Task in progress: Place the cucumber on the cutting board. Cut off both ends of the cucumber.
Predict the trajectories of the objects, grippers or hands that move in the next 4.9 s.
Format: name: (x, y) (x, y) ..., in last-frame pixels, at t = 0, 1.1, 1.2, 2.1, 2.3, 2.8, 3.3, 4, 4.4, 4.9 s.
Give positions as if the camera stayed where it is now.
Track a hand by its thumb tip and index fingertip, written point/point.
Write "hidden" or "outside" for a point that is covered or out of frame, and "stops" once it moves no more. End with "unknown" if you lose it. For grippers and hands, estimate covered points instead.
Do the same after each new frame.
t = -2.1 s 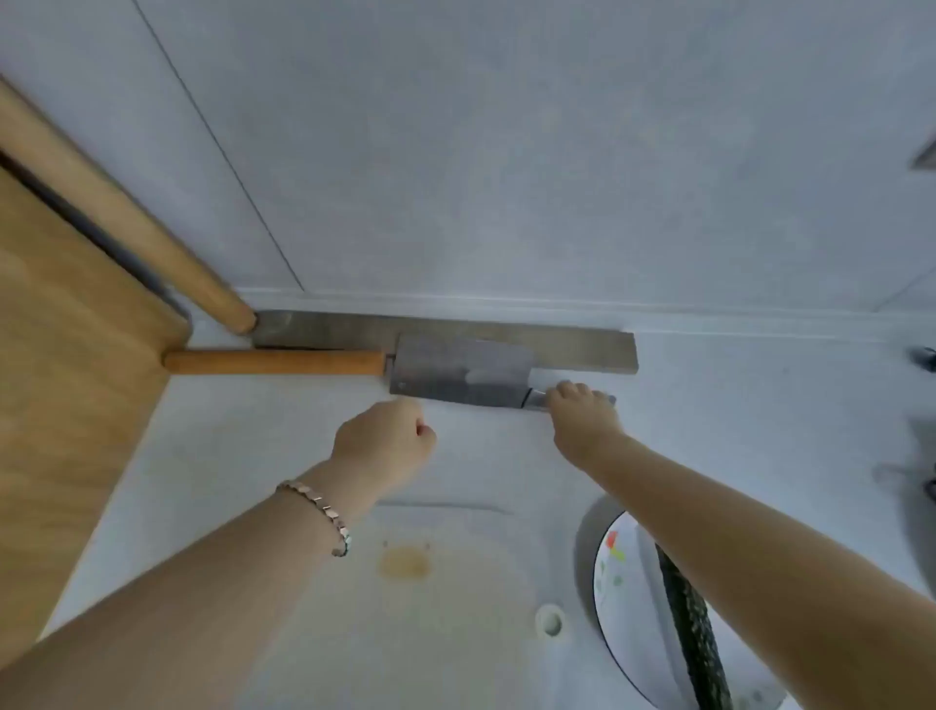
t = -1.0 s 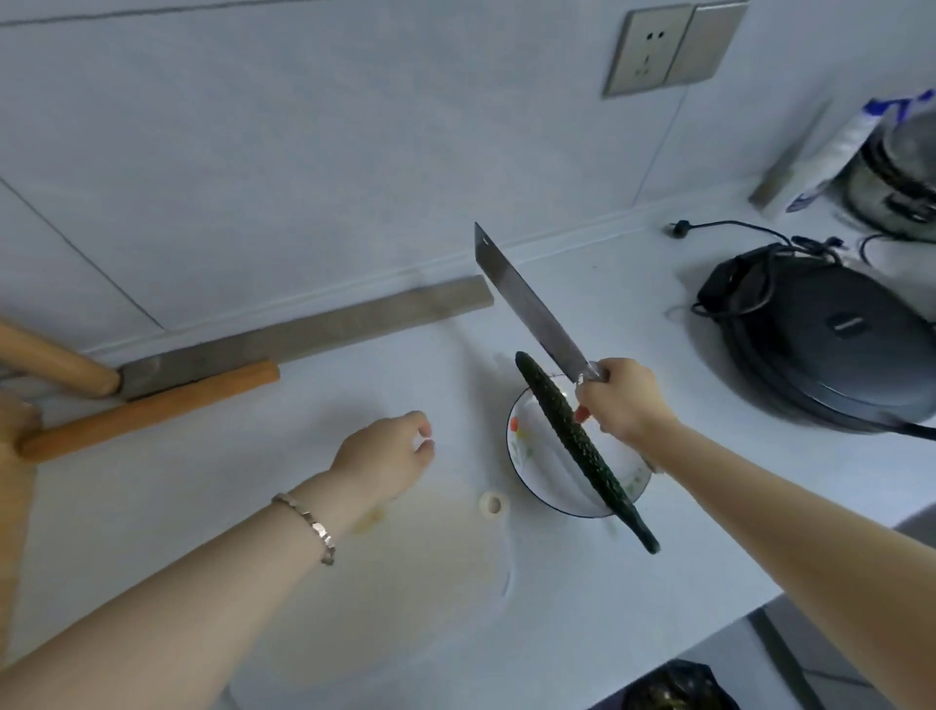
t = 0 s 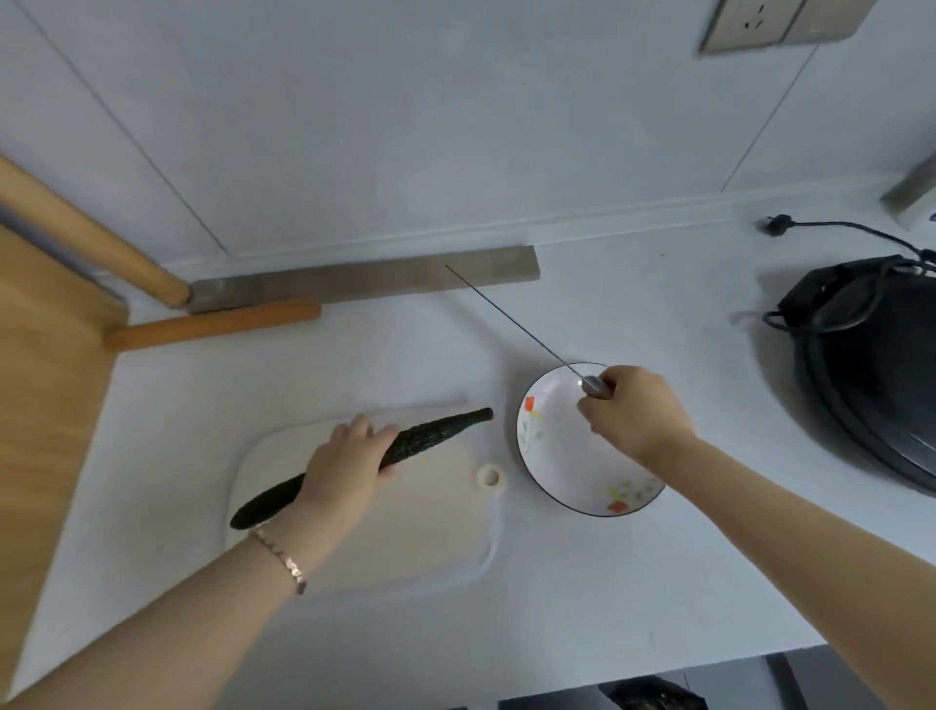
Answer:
steel kitchen cleaver: (535, 340) (387, 418) (384, 424) (379, 428) (387, 419) (378, 417) (366, 412) (432, 401) (418, 422) (389, 445)
long dark green cucumber: (358, 463) (315, 495) (315, 496) (321, 493) (319, 492) (316, 493) (320, 492) (328, 503) (322, 511) (321, 512)
left hand: (392, 466)/(398, 426) (349, 483)/(367, 454) (350, 483)/(370, 455) (353, 482)/(371, 454) (348, 485)/(365, 447) (329, 491)/(351, 452) (325, 492)/(350, 460) (298, 513)/(243, 481) (360, 517)/(374, 477) (351, 495)/(365, 456)
right hand: (595, 403)/(601, 414) (421, 442)/(436, 500) (416, 448)/(433, 507) (407, 472)/(425, 515) (419, 447)/(432, 496) (408, 445)/(426, 492) (392, 443)/(409, 490) (462, 429)/(469, 484) (447, 452)/(462, 508) (423, 476)/(451, 527)

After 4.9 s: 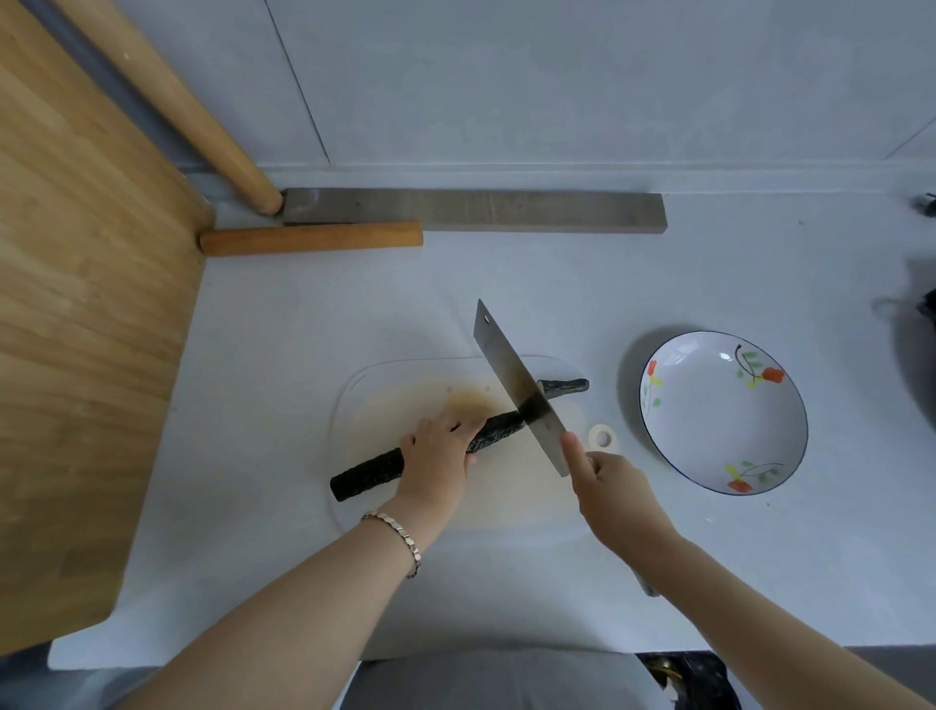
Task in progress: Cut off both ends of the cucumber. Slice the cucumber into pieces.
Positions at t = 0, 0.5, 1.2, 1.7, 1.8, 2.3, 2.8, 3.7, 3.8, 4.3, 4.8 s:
steel kitchen cleaver: (526, 395) (516, 382) (507, 435) (604, 334) (620, 332) (596, 330) (525, 339) (531, 346) (534, 346) (568, 380) (548, 405)
cucumber stem end piece: (563, 386) (563, 386) (563, 386) (563, 386) (572, 385) (449, 367) (442, 373) (429, 382) stops
left hand: (466, 439)/(479, 402) (468, 448)/(477, 417) (498, 377)/(475, 359) (499, 319)/(524, 303) (544, 389)/(562, 387) (455, 373)/(443, 381) (428, 409)/(481, 355) (383, 435)/(406, 403) (402, 429)/(417, 404) (477, 485)/(503, 449) (506, 451)/(514, 426)
right hand: (565, 433)/(593, 488) (545, 426)/(573, 473) (549, 434)/(596, 449) (646, 378)/(675, 428) (653, 362)/(662, 419) (631, 358)/(635, 415) (565, 355)/(566, 419) (564, 362)/(568, 423) (572, 363)/(577, 424) (597, 438)/(608, 476) (585, 434)/(598, 500)

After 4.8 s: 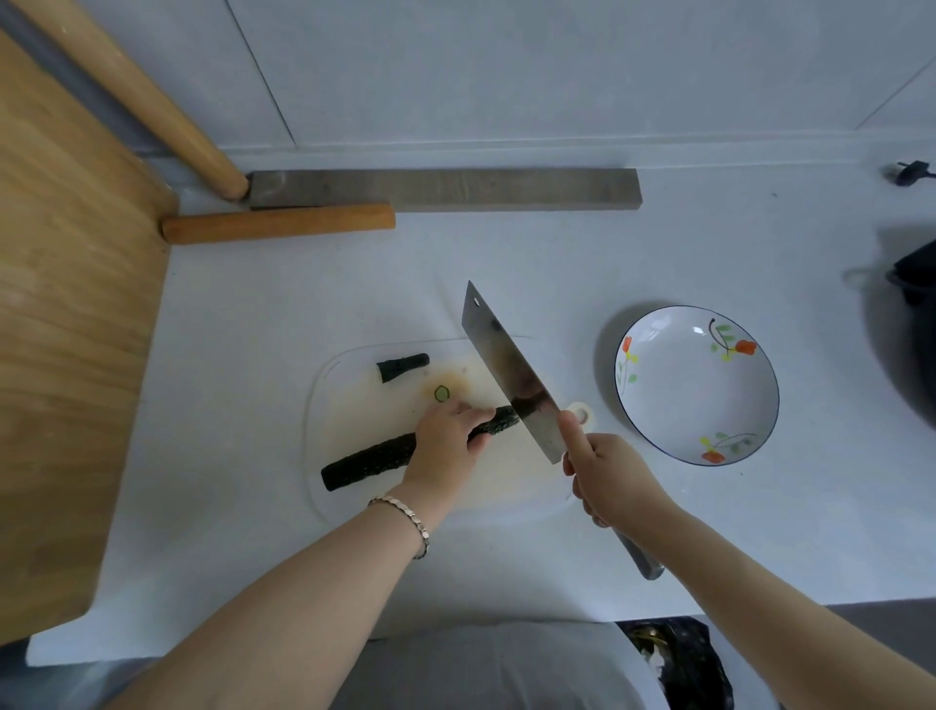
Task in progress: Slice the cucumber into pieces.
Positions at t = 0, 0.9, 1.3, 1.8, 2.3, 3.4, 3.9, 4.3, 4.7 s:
right hand: (557, 410)/(571, 475) (562, 415)/(574, 474) (547, 426)/(565, 476) (561, 419)/(575, 478) (538, 429)/(554, 480) (565, 419)/(583, 475) (547, 431)/(577, 480) stops

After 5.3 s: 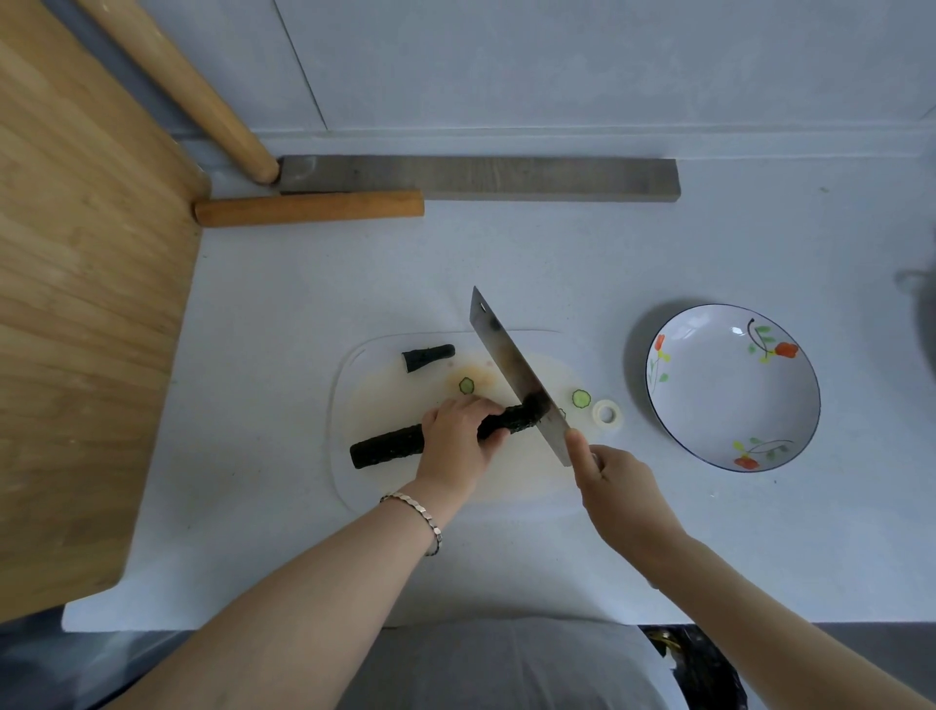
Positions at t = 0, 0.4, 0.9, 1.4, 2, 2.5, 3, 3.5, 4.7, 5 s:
steel kitchen cleaver: (526, 386) (527, 383) (547, 378) (521, 387) (561, 414) (549, 443) (545, 451) (577, 380) (565, 381) (543, 383)
long dark green cucumber: (440, 435) (439, 434) (445, 434) (441, 435) (474, 438) (474, 438) (474, 438) (474, 438) (447, 432) (447, 432)
left hand: (502, 423)/(501, 407) (502, 423)/(503, 409) (505, 425)/(504, 411) (505, 425)/(508, 413) (596, 396)/(595, 339) (590, 411)/(584, 358) (601, 404)/(607, 346) (445, 325)/(450, 301) (498, 430)/(510, 398) (508, 425)/(510, 404)
right hand: (567, 431)/(592, 484) (566, 428)/(600, 475) (584, 422)/(594, 477) (556, 430)/(587, 475) (586, 434)/(621, 458) (601, 468)/(652, 475) (607, 475)/(652, 476) (619, 427)/(650, 476) (601, 414)/(615, 479) (581, 417)/(597, 474)

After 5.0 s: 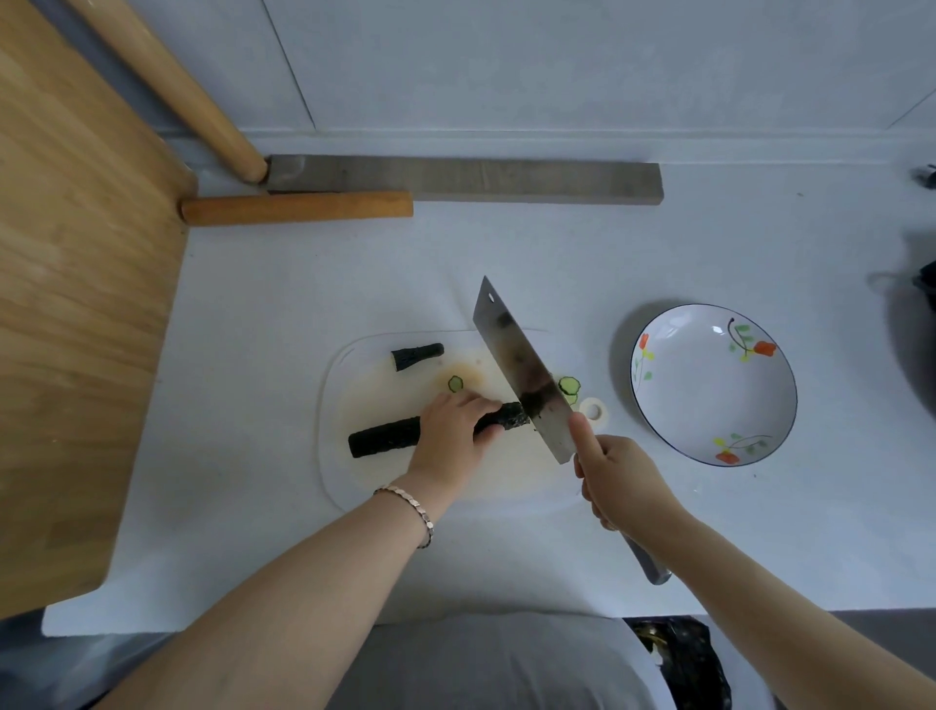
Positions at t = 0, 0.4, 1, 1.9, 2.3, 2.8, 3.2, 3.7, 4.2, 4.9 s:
right hand: (567, 413)/(584, 469) (560, 413)/(577, 468) (561, 411)/(578, 465) (568, 414)/(581, 471) (551, 428)/(573, 475) (562, 422)/(578, 472) (566, 425)/(585, 477) (553, 431)/(576, 479) (564, 417)/(577, 473) (562, 422)/(575, 478)

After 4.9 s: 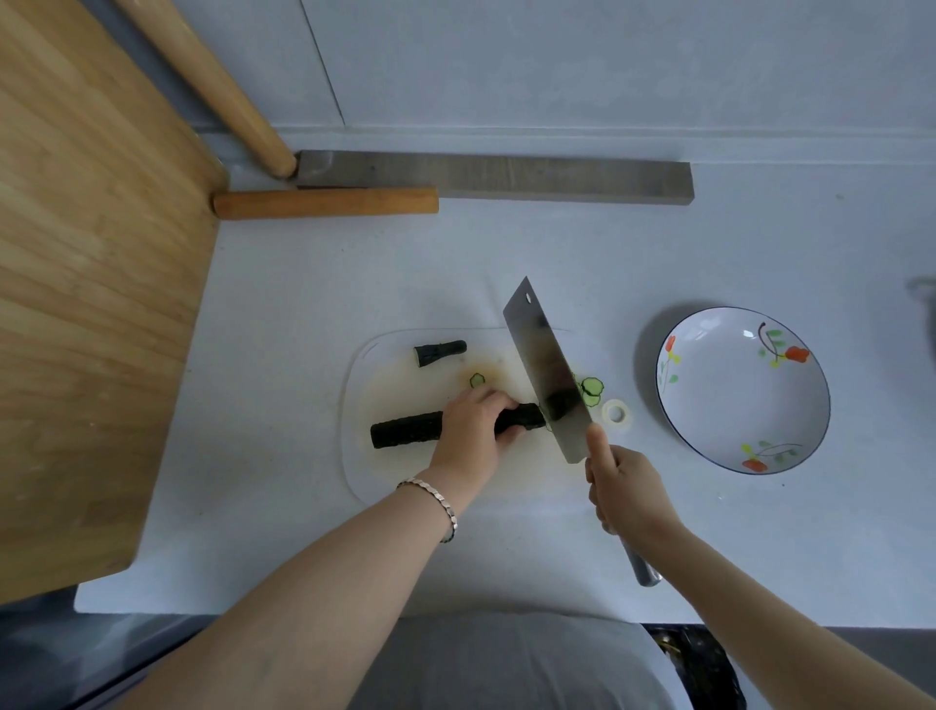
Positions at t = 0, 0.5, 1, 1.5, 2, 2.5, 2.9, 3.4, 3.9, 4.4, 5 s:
steel kitchen cleaver: (553, 382) (535, 386) (548, 375) (530, 385) (537, 374) (528, 385) (533, 378) (521, 382) (546, 373) (551, 429) (549, 439)
left hand: (518, 425)/(514, 408) (519, 423)/(516, 408) (505, 425)/(505, 409) (507, 427)/(508, 413) (507, 420)/(511, 403) (507, 424)/(510, 408) (507, 421)/(506, 405) (507, 420)/(510, 405) (503, 413)/(505, 394) (570, 437)/(568, 356) (576, 369)/(570, 314)
right hand: (586, 423)/(598, 480) (569, 424)/(593, 472) (583, 418)/(598, 477) (564, 429)/(586, 478) (575, 418)/(589, 474) (560, 426)/(585, 476) (571, 420)/(588, 477) (560, 424)/(596, 470) (584, 415)/(598, 474) (581, 464)/(638, 472) (601, 463)/(656, 475)

